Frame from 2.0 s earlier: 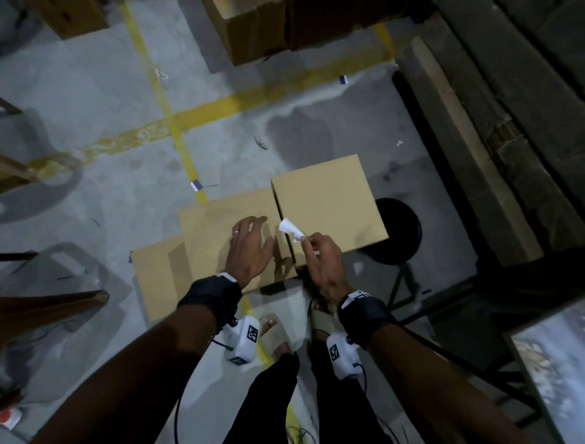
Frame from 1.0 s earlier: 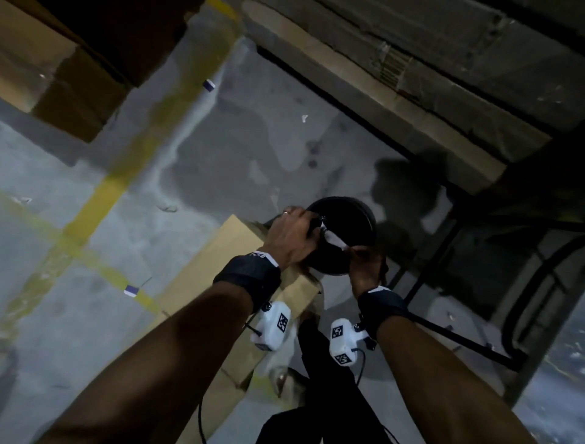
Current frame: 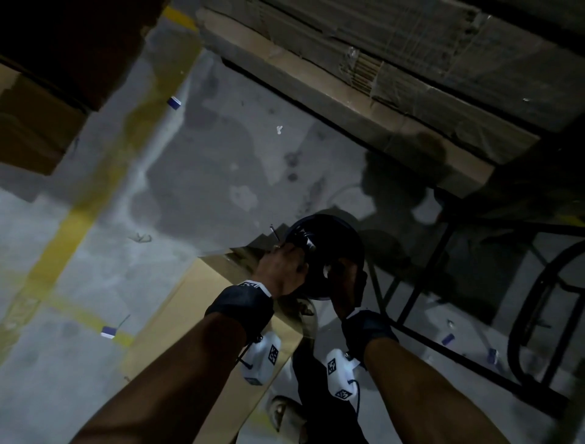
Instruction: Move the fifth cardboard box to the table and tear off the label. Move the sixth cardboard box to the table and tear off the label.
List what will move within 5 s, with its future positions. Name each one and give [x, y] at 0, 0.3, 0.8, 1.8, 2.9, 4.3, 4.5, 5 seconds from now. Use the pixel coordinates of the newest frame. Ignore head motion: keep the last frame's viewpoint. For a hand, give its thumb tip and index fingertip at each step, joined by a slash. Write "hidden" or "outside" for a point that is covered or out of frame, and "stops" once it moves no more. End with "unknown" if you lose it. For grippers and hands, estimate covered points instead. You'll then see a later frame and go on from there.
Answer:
left hand: [308, 263]/[299, 257] [300, 269]/[298, 260] [272, 295]/[270, 280] outside outside unknown
right hand: [336, 270]/[337, 264] [326, 277]/[324, 269] [294, 292]/[304, 275] outside outside unknown

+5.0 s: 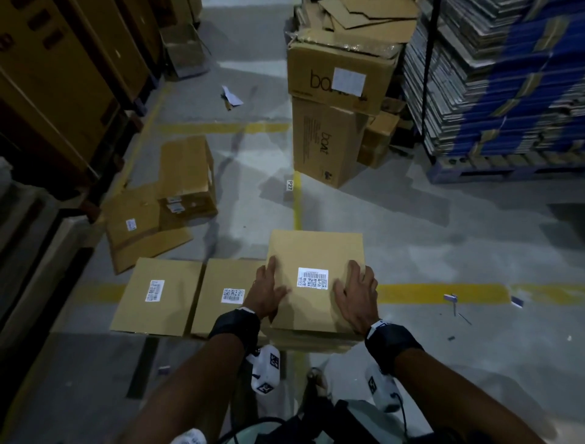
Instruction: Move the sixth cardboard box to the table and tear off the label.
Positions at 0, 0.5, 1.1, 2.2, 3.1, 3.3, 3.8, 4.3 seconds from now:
tan cardboard box: [315, 284] [310, 290] [266, 306] outside outside outside outside outside
white barcode label: [313, 278] [308, 286] [260, 314] outside hidden hidden hidden hidden
left hand: [292, 286]/[272, 258] [278, 294]/[259, 279] [231, 330]/[202, 312] unknown
right hand: [338, 283]/[351, 266] [333, 289]/[346, 271] [291, 308]/[303, 278] outside unknown

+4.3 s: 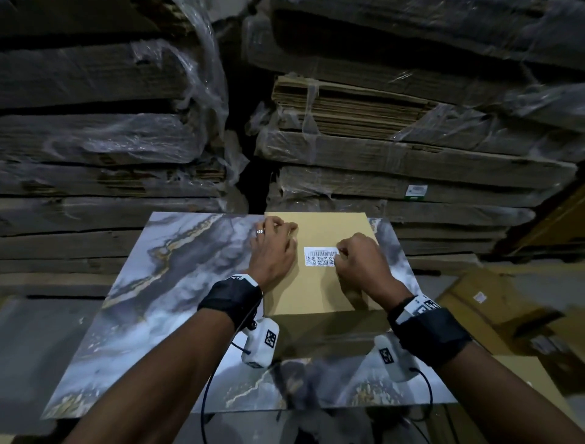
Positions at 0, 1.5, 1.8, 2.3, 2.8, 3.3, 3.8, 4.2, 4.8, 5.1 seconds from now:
left hand: [293, 239]/[292, 228] [295, 234]/[289, 240] stops
right hand: [338, 257]/[347, 265] [338, 252]/[341, 255] [342, 254]/[345, 263] [340, 252]/[344, 258] [340, 255]/[345, 260] [340, 257]/[344, 259] [339, 237]/[348, 245] [334, 248]/[335, 246] [337, 247]/[335, 237] [339, 251]/[336, 239]

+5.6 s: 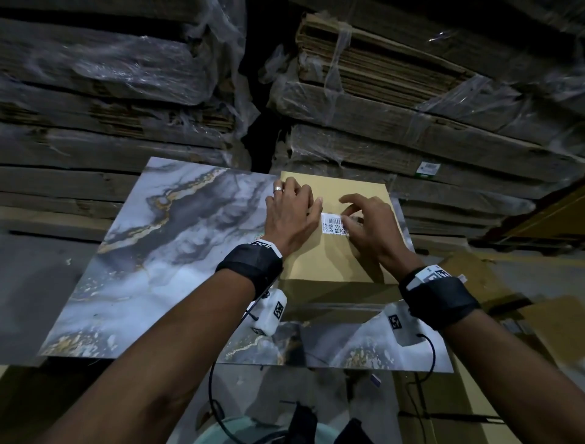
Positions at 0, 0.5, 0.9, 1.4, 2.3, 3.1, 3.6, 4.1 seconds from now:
left hand: [317, 199]/[305, 207] [306, 206]/[305, 202] [309, 201]/[305, 200] [307, 196]/[303, 201] [312, 197]/[304, 202] [308, 199]/[301, 199] stops
right hand: [344, 216]/[341, 199] [346, 219]/[346, 202] [350, 222]/[351, 212] [333, 218]/[331, 202] [335, 218]/[332, 213] [329, 221]/[321, 217] [331, 214]/[326, 214] [334, 213]/[326, 206]

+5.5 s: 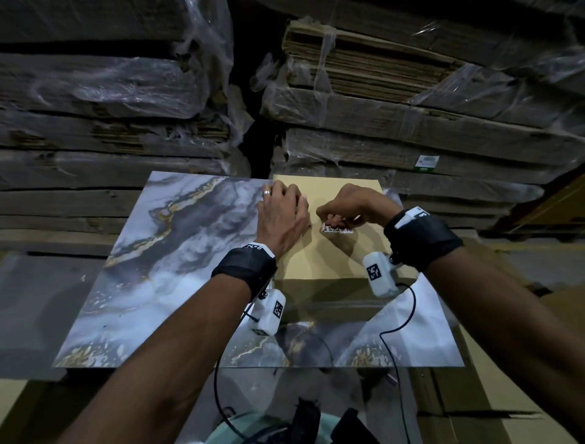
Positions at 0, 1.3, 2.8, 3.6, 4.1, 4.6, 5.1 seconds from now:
right hand: [324, 219]/[330, 220] [332, 223]/[338, 231] [338, 219]/[339, 203] [351, 215]/[348, 217] [350, 215]/[346, 217] [337, 204]/[350, 200] [350, 226]/[354, 232]

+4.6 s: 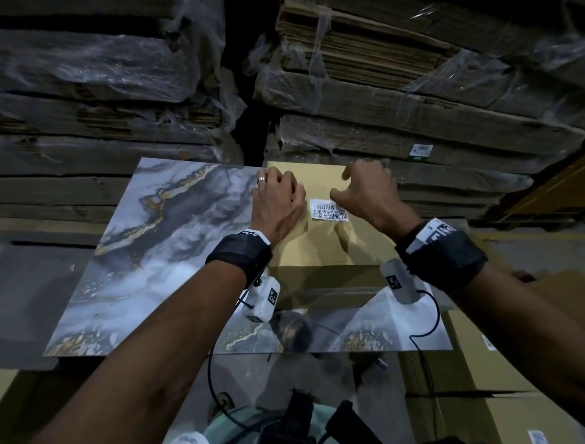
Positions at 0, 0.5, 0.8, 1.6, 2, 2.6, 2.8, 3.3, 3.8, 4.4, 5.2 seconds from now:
white barcode label: [328, 211] [327, 210] [326, 209] [326, 188] [352, 174] [368, 178] [363, 179] [362, 180] [361, 181] [362, 182] [366, 181]
left hand: [299, 186]/[291, 190] [300, 186]/[291, 191] [300, 185]/[292, 190] [300, 184]/[291, 189] [301, 185]/[292, 190] [332, 236]/[347, 219] [318, 212]/[327, 194] [327, 227]/[340, 205] [337, 235]/[352, 214] [334, 225]/[346, 207] [339, 234]/[353, 222]
right hand: [332, 191]/[345, 187] [345, 214]/[349, 219] [341, 210]/[347, 215] [334, 178]/[345, 187] [373, 204]/[363, 192] [385, 206]/[370, 198] [380, 206]/[367, 199] [379, 208]/[369, 200] [381, 209]/[369, 202] stops

